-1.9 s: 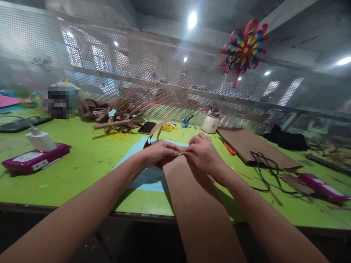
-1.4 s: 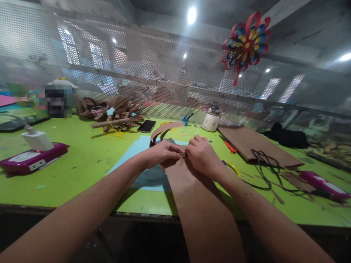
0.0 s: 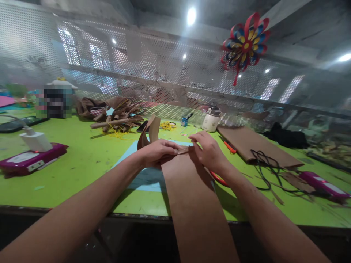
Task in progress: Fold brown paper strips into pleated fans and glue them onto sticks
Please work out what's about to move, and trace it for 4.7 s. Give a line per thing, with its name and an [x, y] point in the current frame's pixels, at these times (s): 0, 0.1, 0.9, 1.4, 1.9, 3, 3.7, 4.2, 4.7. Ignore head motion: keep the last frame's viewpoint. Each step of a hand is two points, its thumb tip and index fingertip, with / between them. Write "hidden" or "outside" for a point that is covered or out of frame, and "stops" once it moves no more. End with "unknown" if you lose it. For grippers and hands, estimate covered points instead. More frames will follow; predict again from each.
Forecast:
long brown paper strip: [194, 205] [197, 204] [184, 198] [189, 197] [178, 204] [184, 204] [187, 204] [188, 203] [187, 201]
left hand: [180, 154]/[185, 152] [180, 153]/[185, 151] [184, 150]/[183, 152] [182, 144]/[182, 151] [179, 148]/[174, 149] [179, 147]/[178, 156] [182, 156]/[182, 161] stops
right hand: [196, 144]/[190, 144] [201, 142]/[195, 144] [198, 151]/[193, 149] [190, 156]/[194, 160] [190, 159]/[187, 156] [192, 153]/[183, 151] [191, 157]/[182, 153] [187, 155]/[187, 159] [190, 155]/[188, 157]

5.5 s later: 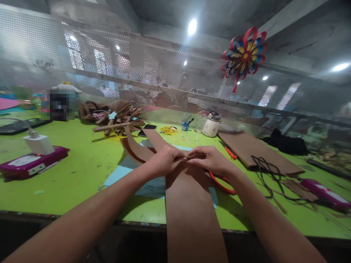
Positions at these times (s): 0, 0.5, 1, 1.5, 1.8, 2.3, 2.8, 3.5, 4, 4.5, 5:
long brown paper strip: [191, 209] [191, 210] [192, 211] [196, 212] [196, 213] [195, 212] [198, 209] [193, 199] [187, 211] [188, 210] [197, 211]
left hand: [186, 160]/[190, 162] [188, 161]/[189, 162] [187, 161]/[182, 169] [187, 162]/[180, 168] [187, 164]/[180, 169] [185, 160]/[177, 168] [184, 155]/[177, 167] [185, 158]/[181, 162] [186, 163]/[181, 169] [181, 157]/[181, 157] [184, 157]/[182, 166]
right hand: [191, 163]/[186, 159] [192, 161]/[189, 164] [195, 160]/[192, 163] [200, 160]/[205, 168] [201, 160]/[207, 167] [203, 159]/[202, 165] [208, 152]/[210, 159] [199, 155]/[194, 152] [189, 162]/[191, 168] [193, 159]/[187, 156] [190, 158]/[181, 156]

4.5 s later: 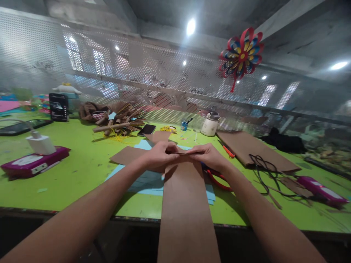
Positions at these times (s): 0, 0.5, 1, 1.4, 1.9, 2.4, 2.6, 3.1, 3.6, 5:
long brown paper strip: [185, 206] [194, 207] [194, 207] [188, 206] [197, 206] [198, 206] [194, 205] [193, 205] [196, 204] [198, 207]
left hand: [179, 156]/[179, 156] [181, 155]/[180, 165] [182, 160]/[180, 165] [184, 161]/[181, 164] [185, 161]/[179, 168] [186, 159]/[186, 162] [184, 158]/[180, 163] [187, 159]/[191, 159] [183, 156]/[186, 157] [185, 159]/[185, 163]
right hand: [190, 157]/[185, 154] [187, 156]/[179, 155] [190, 160]/[183, 150] [189, 159]/[189, 162] [192, 159]/[191, 159] [193, 157]/[191, 158] [192, 159]/[190, 158] [191, 157]/[189, 158] [195, 153]/[195, 155] [187, 157]/[187, 158]

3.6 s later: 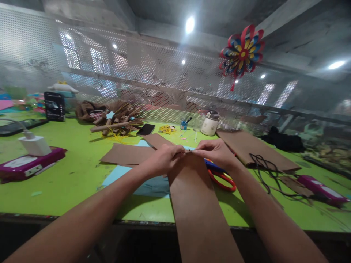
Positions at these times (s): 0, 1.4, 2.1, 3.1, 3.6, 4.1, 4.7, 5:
long brown paper strip: [197, 206] [200, 209] [204, 210] [196, 211] [181, 213] [190, 213] [186, 213] [185, 214]
left hand: [183, 157]/[186, 158] [185, 160]/[185, 164] [183, 157]/[175, 166] [180, 152]/[179, 159] [181, 158]/[177, 166] [180, 162]/[175, 167] [181, 164]/[174, 168] [182, 162]/[170, 167]
right hand: [195, 154]/[196, 155] [188, 158]/[188, 159] [192, 154]/[191, 156] [191, 152]/[189, 153] [185, 159]/[185, 165] [186, 160]/[191, 167] [186, 164]/[187, 168] [188, 161]/[192, 167]

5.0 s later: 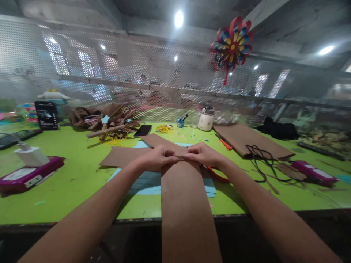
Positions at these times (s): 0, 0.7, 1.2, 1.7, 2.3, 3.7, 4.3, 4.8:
long brown paper strip: [186, 207] [185, 208] [187, 208] [196, 206] [206, 202] [179, 204] [180, 206] [191, 207]
left hand: [180, 159]/[170, 165] [179, 162]/[178, 165] [181, 166]/[176, 169] [180, 156]/[178, 162] [178, 152]/[173, 158] [177, 153]/[178, 151] [180, 152]/[173, 163] [183, 158]/[180, 165]
right hand: [186, 157]/[191, 163] [182, 161]/[180, 162] [182, 162]/[182, 166] [185, 153]/[182, 150] [193, 143]/[189, 142] [192, 155]/[186, 153] [187, 155]/[178, 155] [189, 158]/[182, 153]

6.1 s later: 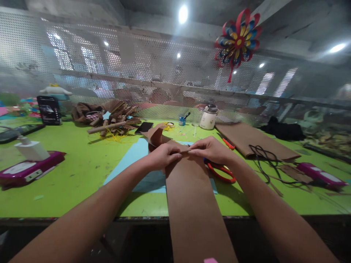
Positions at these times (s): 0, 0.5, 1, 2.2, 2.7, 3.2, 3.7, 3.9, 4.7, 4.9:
long brown paper strip: [193, 205] [191, 202] [193, 201] [192, 207] [192, 207] [199, 201] [191, 182] [183, 206] [177, 206] [184, 206]
left hand: [183, 156]/[178, 162] [181, 152]/[185, 152] [181, 151]/[182, 154] [179, 152]/[174, 160] [180, 151]/[174, 159] [182, 149]/[177, 157] [175, 139]/[180, 145] [182, 150]/[184, 153] [183, 152]/[177, 163] [184, 154]/[180, 164]
right hand: [191, 153]/[188, 154] [192, 151]/[190, 152] [195, 151]/[192, 151] [194, 152]/[194, 157] [198, 151]/[206, 159] [198, 154]/[189, 144] [191, 157]/[189, 161] [189, 158]/[186, 162] [189, 154]/[180, 154] [189, 154]/[181, 154]

